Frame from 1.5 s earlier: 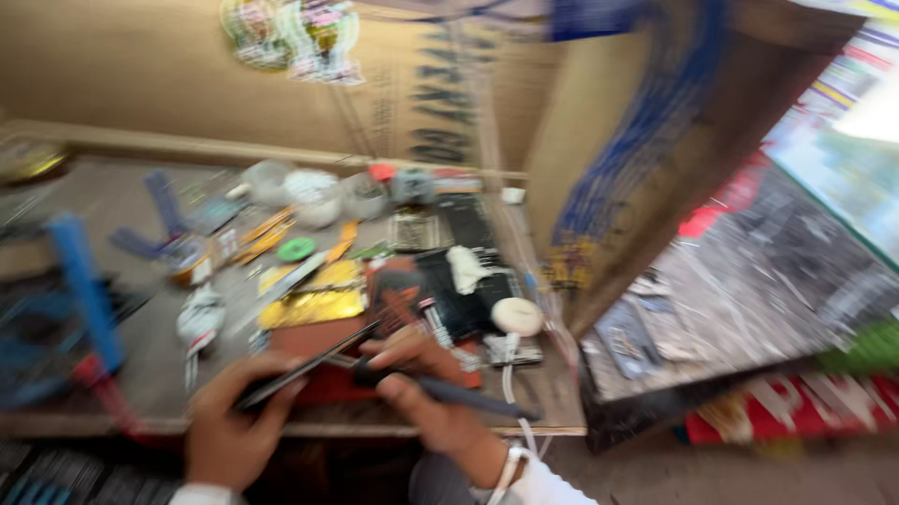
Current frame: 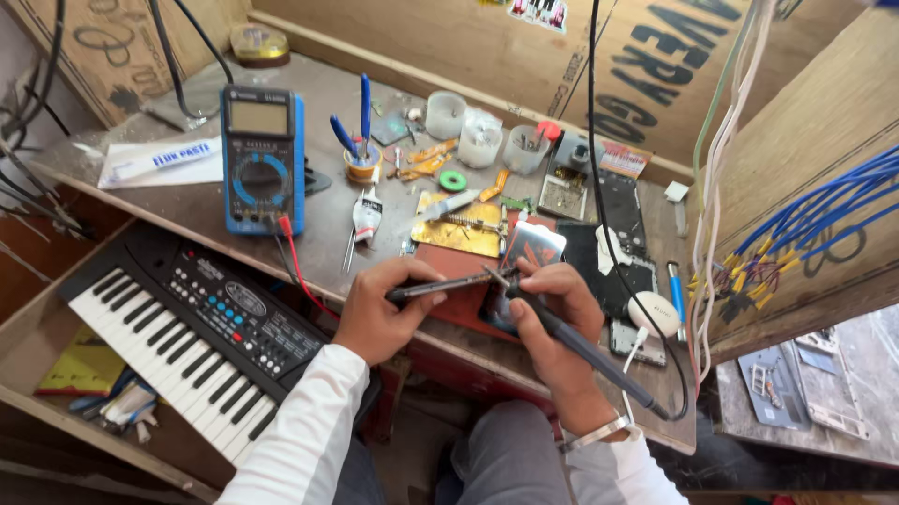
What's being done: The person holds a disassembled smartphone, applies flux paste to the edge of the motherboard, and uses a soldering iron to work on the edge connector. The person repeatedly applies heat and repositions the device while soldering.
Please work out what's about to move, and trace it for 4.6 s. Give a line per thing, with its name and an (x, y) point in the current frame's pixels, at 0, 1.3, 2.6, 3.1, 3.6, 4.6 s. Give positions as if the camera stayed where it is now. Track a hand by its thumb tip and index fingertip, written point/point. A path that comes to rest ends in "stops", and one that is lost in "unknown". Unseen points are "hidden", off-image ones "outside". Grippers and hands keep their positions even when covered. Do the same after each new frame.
right hand: (516, 299)/(527, 287) (515, 312)/(522, 303) stops

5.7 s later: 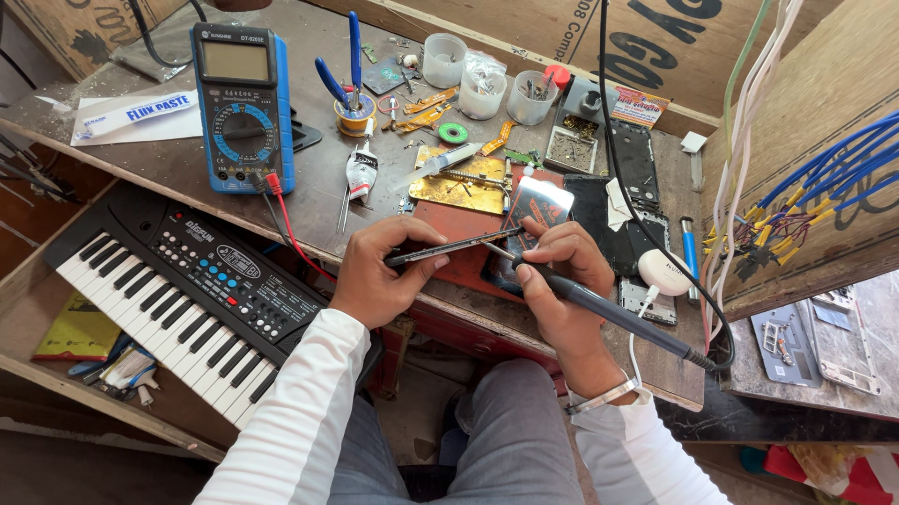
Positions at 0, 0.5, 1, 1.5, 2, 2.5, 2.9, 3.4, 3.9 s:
right hand: (521, 265)/(531, 260) (521, 264)/(530, 260) (526, 264)/(534, 260) (538, 259)/(543, 253) (529, 258)/(532, 244) (524, 263)/(534, 259) stops

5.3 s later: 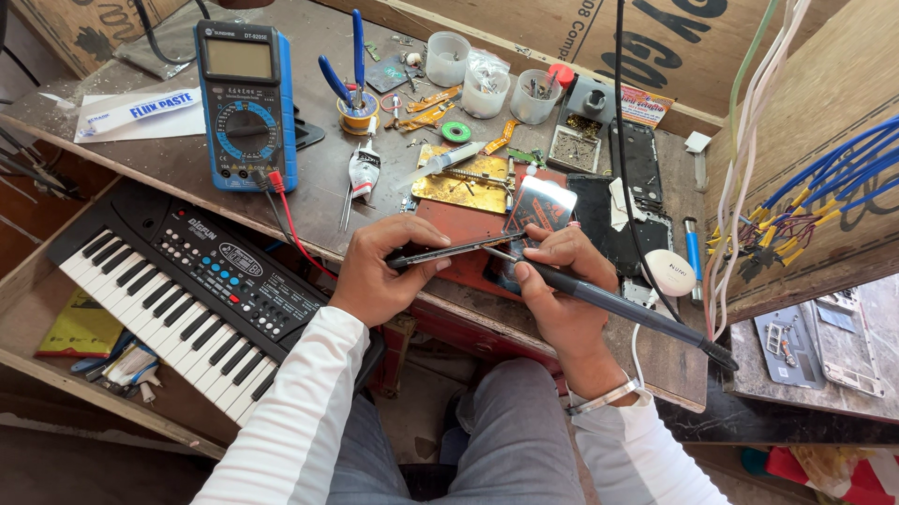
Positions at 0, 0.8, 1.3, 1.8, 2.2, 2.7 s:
grey soldering iron: (608, 302) (611, 302) (619, 281) (602, 274) stops
left hand: (446, 263)/(441, 245) (443, 263)/(439, 247) (435, 260)/(435, 238) (437, 282)/(443, 246) (437, 289)/(448, 254) (461, 331)/(470, 293)
right hand: (520, 261)/(530, 259) (531, 253)/(545, 247) (562, 232)/(568, 225) (549, 229)/(556, 220) (550, 228)/(563, 219) (554, 227)/(573, 220)

